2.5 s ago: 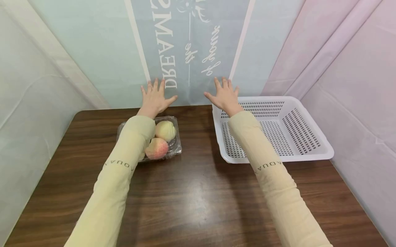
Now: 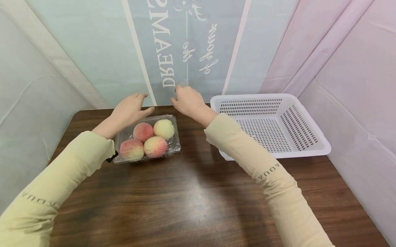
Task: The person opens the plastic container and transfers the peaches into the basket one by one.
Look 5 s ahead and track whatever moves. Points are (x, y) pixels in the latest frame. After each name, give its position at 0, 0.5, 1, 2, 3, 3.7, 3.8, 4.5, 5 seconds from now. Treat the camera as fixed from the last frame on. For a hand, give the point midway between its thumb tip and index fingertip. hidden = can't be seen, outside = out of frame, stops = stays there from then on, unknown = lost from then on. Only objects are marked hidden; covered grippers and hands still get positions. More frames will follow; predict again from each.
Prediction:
left hand: (151, 101) (146, 106) (141, 113) (133, 121) (116, 130) (113, 140) (114, 142) (116, 149) (117, 148)
right hand: (176, 95) (174, 100) (173, 110) (177, 121) (179, 128) (181, 133) (182, 134) (181, 139) (181, 139)

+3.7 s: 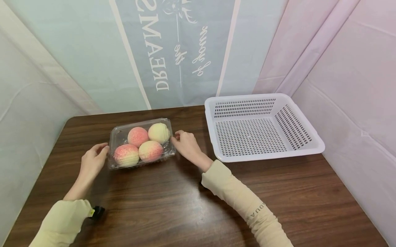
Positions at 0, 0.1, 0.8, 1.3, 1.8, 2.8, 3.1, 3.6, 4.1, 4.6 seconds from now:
left hand: (106, 145) (107, 147) (109, 155) (111, 153) (113, 148) (114, 149) (112, 152) stops

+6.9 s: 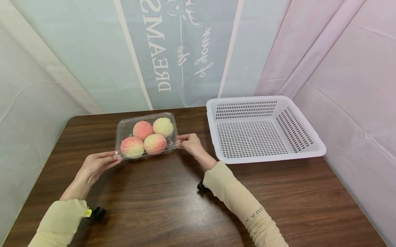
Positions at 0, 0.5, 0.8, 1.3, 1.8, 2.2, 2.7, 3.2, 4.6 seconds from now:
right hand: (179, 142) (178, 142) (178, 142) (178, 142) (180, 143) (180, 144) (180, 141) (176, 137) (161, 142)

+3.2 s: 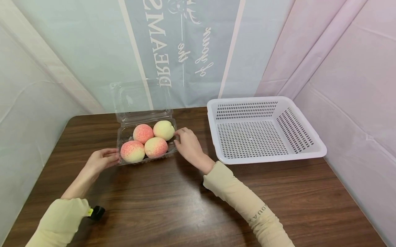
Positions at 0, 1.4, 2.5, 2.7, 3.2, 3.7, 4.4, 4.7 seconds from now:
right hand: (176, 138) (162, 142) (155, 146) (154, 146) (151, 148) (148, 150) stops

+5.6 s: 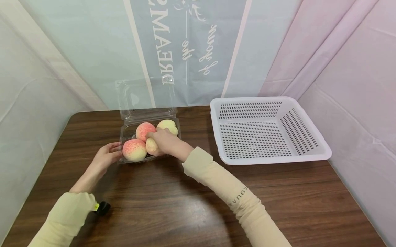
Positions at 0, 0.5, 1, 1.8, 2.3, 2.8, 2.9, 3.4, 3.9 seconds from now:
pink and yellow peach: (156, 145) (155, 143) (155, 140) (154, 133) (153, 128) (152, 125) (152, 124) (152, 122) (152, 120)
right hand: (150, 146) (150, 144) (150, 142) (149, 136) (147, 132) (146, 130) (146, 130) (145, 128) (147, 126)

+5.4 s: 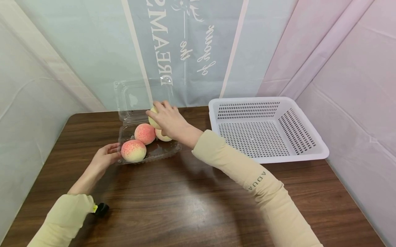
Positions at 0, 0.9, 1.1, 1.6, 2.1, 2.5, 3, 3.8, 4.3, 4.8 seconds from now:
pink and yellow peach: (158, 117) (170, 115) (172, 115) (178, 114) (184, 112) (190, 111) (195, 110) (205, 108) (211, 107) (217, 105)
right hand: (156, 123) (168, 120) (169, 120) (173, 119) (181, 117) (187, 115) (193, 114) (203, 111) (209, 110) (215, 109)

